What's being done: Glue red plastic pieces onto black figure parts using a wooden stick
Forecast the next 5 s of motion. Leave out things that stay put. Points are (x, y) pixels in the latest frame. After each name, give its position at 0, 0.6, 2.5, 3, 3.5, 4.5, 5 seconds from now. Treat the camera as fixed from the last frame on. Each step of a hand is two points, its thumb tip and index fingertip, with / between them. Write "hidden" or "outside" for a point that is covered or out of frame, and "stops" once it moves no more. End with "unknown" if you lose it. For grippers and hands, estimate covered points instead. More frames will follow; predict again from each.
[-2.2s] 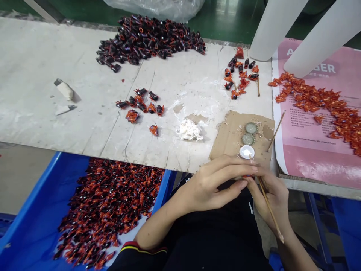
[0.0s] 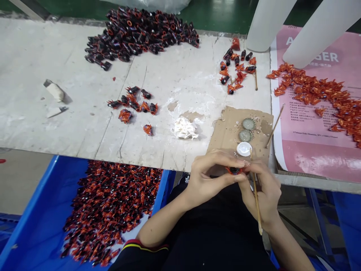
long wooden stick: (256, 196) (257, 199) hidden hidden hidden (292, 158) (291, 155)
black figure part: (234, 170) (231, 175) (124, 137) stops
red plastic piece: (229, 171) (236, 179) (119, 139) stops
black figure part: hidden hidden (110, 55) (120, 58) (210, 151) (227, 150) (225, 150)
left hand: (248, 181)/(248, 169) (251, 194)/(246, 174) (120, 64)/(113, 54) (139, 62)/(125, 57) (221, 152)/(217, 149) (234, 159)/(238, 144) (234, 159)/(236, 144)
right hand: (237, 171)/(238, 172) (236, 180)/(232, 176) unknown

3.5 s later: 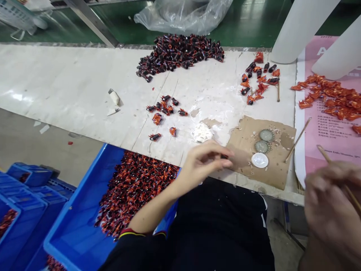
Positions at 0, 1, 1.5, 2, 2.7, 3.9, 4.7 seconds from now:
long wooden stick: hidden (313, 175) (313, 172) (315, 165) (300, 176) (292, 173) (292, 172)
black figure part: (225, 157) (241, 158) (240, 157) (242, 160) (242, 163) stops
left hand: (235, 159)/(232, 155) (248, 168)/(253, 153) (248, 168)/(251, 153) (249, 170)/(254, 157) (244, 167)/(252, 159) (251, 175)/(253, 161) (251, 175)/(254, 161)

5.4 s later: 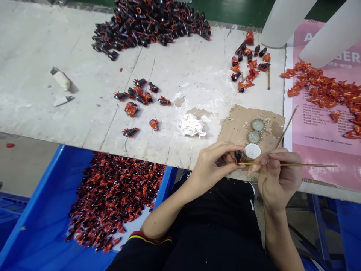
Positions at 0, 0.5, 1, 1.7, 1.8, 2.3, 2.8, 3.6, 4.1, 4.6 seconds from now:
long wooden stick: (288, 164) (287, 164) (292, 162) outside (352, 133) (320, 188) (280, 201) (269, 201) (268, 199) (266, 197)
black figure part: (238, 156) (238, 154) (237, 154) (236, 152) (237, 154) (249, 154) (255, 163) (256, 170) (257, 174) (255, 176)
red plastic piece: hidden hidden hidden (358, 130) (350, 133) (299, 154) (259, 168) (255, 174) (253, 177) (252, 183)
left hand: (244, 165)/(248, 153) (244, 164)/(247, 152) (244, 164)/(247, 150) (239, 160)/(244, 150) (240, 160)/(245, 150) (254, 160)/(260, 151) (254, 162)/(268, 158) (260, 183)/(271, 182) (261, 181)/(270, 174) (258, 179)/(264, 178)
right hand: (269, 159)/(271, 156) (265, 159)/(268, 156) (283, 158)/(283, 158) (344, 120)/(341, 121) (337, 121)/(334, 122) (297, 159)/(291, 161) (257, 173)/(251, 176) (251, 176)/(248, 170) (252, 175)/(249, 177) (251, 174)/(250, 176)

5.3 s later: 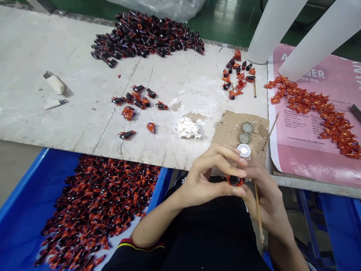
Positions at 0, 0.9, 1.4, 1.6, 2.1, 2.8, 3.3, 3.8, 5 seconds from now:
long wooden stick: (258, 202) (206, 172) (193, 152) (194, 149) (281, 138) (280, 148) (301, 142) (298, 149) (282, 146)
black figure part: (234, 179) (190, 150) (185, 142) (187, 139) hidden hidden hidden hidden hidden
red plastic piece: (239, 183) (192, 154) (182, 146) (190, 137) hidden hidden hidden hidden hidden
black figure part: hidden hidden hidden hidden hidden (206, 43) (238, 71) (234, 151) (234, 154)
left hand: (249, 199)/(251, 183) (196, 159)/(193, 147) (188, 142)/(183, 133) (190, 140)/(187, 131) (135, 72)/(136, 65) (215, 53)/(210, 47) (253, 71)/(234, 76) (238, 160)/(242, 149) (235, 159)/(242, 145)
right hand: (233, 185)/(228, 180) (194, 162)/(185, 154) (189, 148)/(173, 138) (190, 145)/(173, 131) (273, 137)/(262, 118) (281, 153)/(266, 138) (288, 144)/(289, 125) (274, 143)/(302, 125) (288, 132)/(288, 136)

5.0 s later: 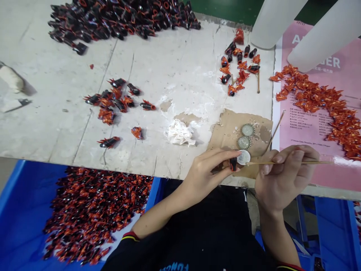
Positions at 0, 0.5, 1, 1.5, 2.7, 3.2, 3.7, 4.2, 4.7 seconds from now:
long wooden stick: (289, 163) (276, 159) (292, 204) (274, 169) (271, 169) (270, 171) (326, 161) outside (326, 180)
right hand: (299, 147)/(298, 151) (272, 148)/(277, 149) (257, 169)/(262, 171) (270, 160)/(272, 162) (270, 161)/(272, 163) (267, 161)/(268, 163) unknown

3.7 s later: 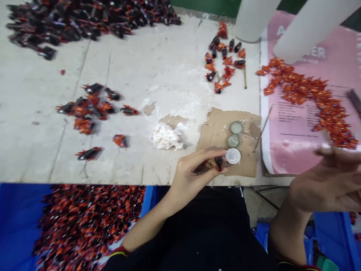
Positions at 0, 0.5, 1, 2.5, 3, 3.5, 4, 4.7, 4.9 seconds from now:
long wooden stick: (316, 154) (355, 143) (317, 173) (260, 200) (260, 204) (261, 200) (254, 197) (254, 187) (256, 180)
black figure part: (219, 163) (216, 160) (222, 161) (242, 175) (240, 183) (237, 190) (233, 178) (178, 149) (161, 143)
red plastic piece: hidden hidden (303, 139) (236, 178) (245, 184) (232, 190) (238, 182) (172, 152) (154, 146)
left hand: (225, 169)/(230, 155) (226, 167)/(229, 154) (230, 170)/(234, 157) (254, 191)/(258, 180) (253, 197)/(254, 187) (256, 213)/(264, 197) (251, 200)/(256, 188) (178, 157)/(177, 149) (99, 123)/(79, 105)

